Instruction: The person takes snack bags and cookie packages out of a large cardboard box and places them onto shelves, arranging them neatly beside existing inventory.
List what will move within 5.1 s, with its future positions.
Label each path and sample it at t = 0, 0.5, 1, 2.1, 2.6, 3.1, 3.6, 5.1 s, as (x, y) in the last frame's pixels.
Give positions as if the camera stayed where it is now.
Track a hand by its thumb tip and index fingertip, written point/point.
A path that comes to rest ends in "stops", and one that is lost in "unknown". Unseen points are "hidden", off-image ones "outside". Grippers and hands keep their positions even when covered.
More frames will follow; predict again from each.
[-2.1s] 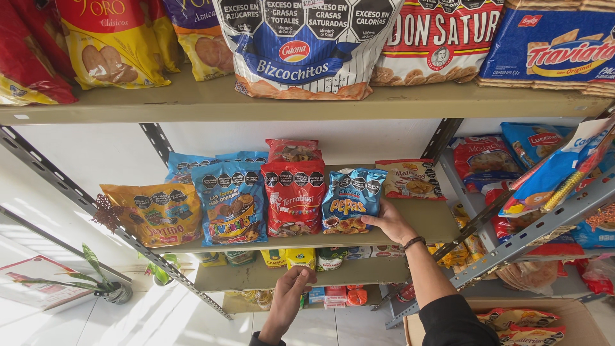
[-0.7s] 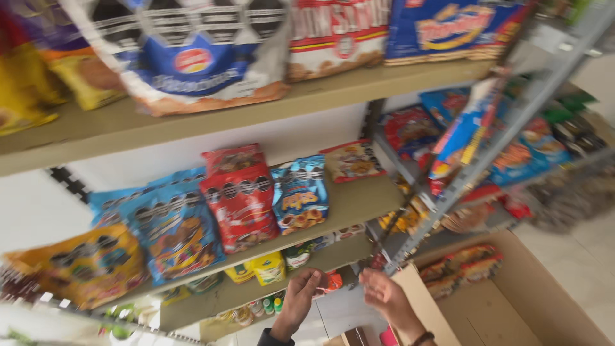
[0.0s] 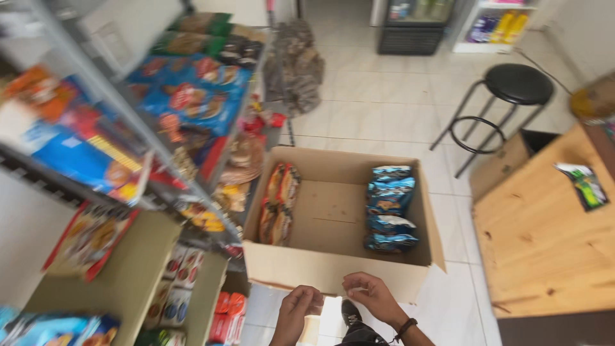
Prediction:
blue Pepas cookie bag: (390, 243) (390, 239) (389, 239) (344, 240) (248, 329) outside (130, 344) outside
left hand: (311, 290)/(319, 297) (349, 254)/(358, 263) (380, 232)/(384, 239) (344, 259)/(320, 232) (257, 345)/(235, 325) outside outside outside
right hand: (347, 292)/(343, 281) (398, 244)/(394, 235) (403, 245)/(400, 247) (356, 227)/(355, 229) (257, 304)/(248, 286) outside (169, 336)/(144, 311) (111, 302)/(100, 304)

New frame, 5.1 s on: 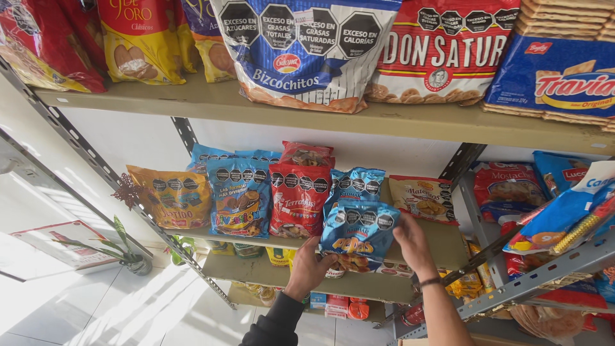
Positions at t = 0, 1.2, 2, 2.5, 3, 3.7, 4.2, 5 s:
blue Pepas cookie bag: (354, 188) (363, 169) (354, 176) (350, 167) stops
blue Pepas cookie bag: (357, 235) (353, 231) (352, 228) (356, 226) (361, 209) (356, 205) stops
left hand: (337, 255)/(327, 245) (333, 250)/(326, 243) (334, 249)/(325, 242) (338, 246)/(330, 239) (331, 249)/(322, 227) (330, 263)/(329, 254) (328, 275)/(328, 268) (344, 337)/(347, 330)
right hand: (391, 233)/(381, 220) (365, 185)/(368, 174) (366, 187)/(365, 180) (383, 239)/(372, 223) (366, 227)/(378, 206) (359, 222)/(374, 203) (352, 232)/(379, 204) outside/(389, 332)

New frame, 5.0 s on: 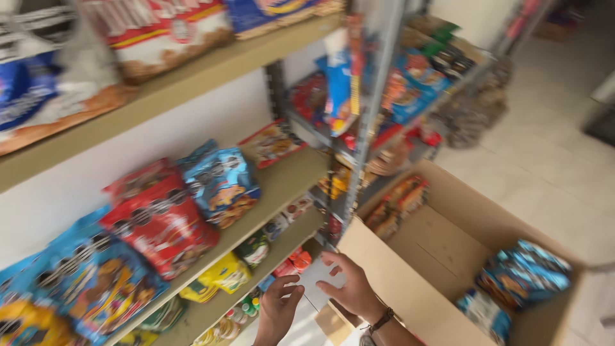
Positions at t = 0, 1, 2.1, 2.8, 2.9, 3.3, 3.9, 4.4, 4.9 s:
blue Pepas cookie bag: (483, 315) (519, 317) (502, 298) (455, 292) (433, 295) (331, 301) (245, 286) (235, 201) (232, 204)
left hand: (302, 288)/(301, 281) (453, 332)/(453, 331) (488, 313)/(485, 310) (433, 310)/(423, 265) (423, 317)/(407, 266) (337, 310)/(324, 282) (229, 285)/(227, 277) (250, 234)/(197, 216) (231, 231)/(204, 221)
right hand: (320, 281)/(324, 252) (490, 327)/(490, 323) (505, 314)/(501, 305) (478, 297)/(484, 299) (459, 293)/(466, 298) (361, 286)/(365, 289) (269, 308)/(262, 252) (251, 228)/(255, 202) (245, 224)/(250, 194)

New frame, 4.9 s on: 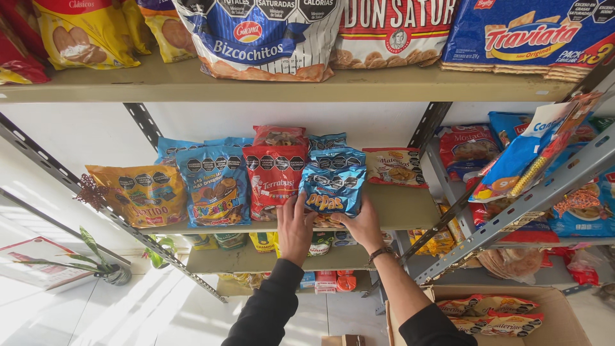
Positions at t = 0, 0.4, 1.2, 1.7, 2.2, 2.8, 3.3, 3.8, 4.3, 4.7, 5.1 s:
blue Pepas cookie bag: outside outside outside outside outside outside outside outside outside outside (321, 317)
left hand: (316, 212)/(303, 191) (320, 225)/(307, 199) (321, 262)/(313, 241) (359, 337)/(363, 328) outside outside outside outside outside outside/(378, 323) (316, 345)/(311, 308)
right hand: (330, 215)/(350, 194) (346, 215)/(356, 201) (340, 251)/(347, 242) (392, 334)/(393, 332) outside outside outside outside outside outside (342, 326)/(345, 303)

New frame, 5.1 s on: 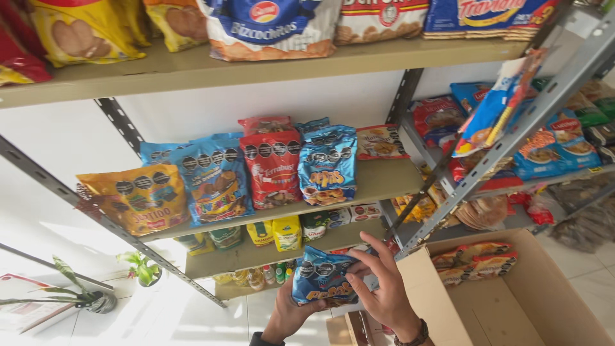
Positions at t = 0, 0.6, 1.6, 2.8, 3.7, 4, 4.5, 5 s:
blue Pepas cookie bag: (329, 278) (325, 252) (385, 121) (319, 128) (318, 122) stops
left hand: (328, 303)/(317, 275) (320, 276)/(319, 258) (294, 278)/(288, 262) (342, 228)/(333, 215) (349, 222)/(331, 200) (345, 237)/(330, 213) (340, 266)/(330, 237) (368, 313)/(371, 287)
right hand: (351, 275)/(350, 257) (338, 286)/(345, 249) (401, 122)/(392, 116) (332, 130)/(328, 138) (347, 138)/(344, 134) (369, 160)/(366, 153) (383, 206)/(374, 198) (427, 290)/(418, 283)

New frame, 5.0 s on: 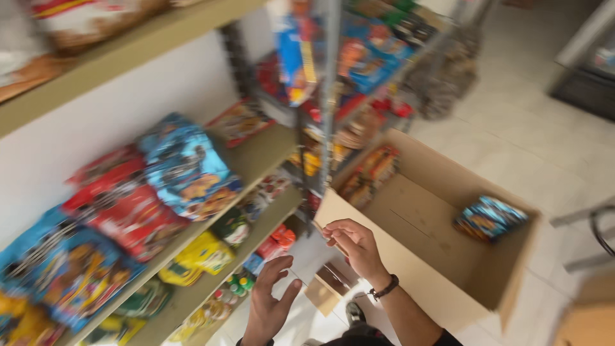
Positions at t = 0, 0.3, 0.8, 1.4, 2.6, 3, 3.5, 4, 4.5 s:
blue Pepas cookie bag: (490, 218) (490, 218) (490, 218) (494, 216) (455, 226) (401, 240) (325, 227) (280, 235) (270, 213)
left hand: (302, 282)/(294, 259) (357, 276)/(359, 266) (435, 276)/(431, 279) (457, 250)/(454, 254) (444, 237)/(434, 210) (402, 256)/(392, 224) (313, 248)/(305, 226) (283, 272)/(268, 245) (275, 237)/(257, 223)
right hand: (336, 231)/(328, 229) (409, 246)/(401, 244) (492, 239)/(485, 237) (512, 216)/(510, 212) (491, 219)/(485, 216) (433, 222)/(426, 220) (336, 256)/(345, 219) (296, 246)/(292, 225) (282, 224)/(280, 190)

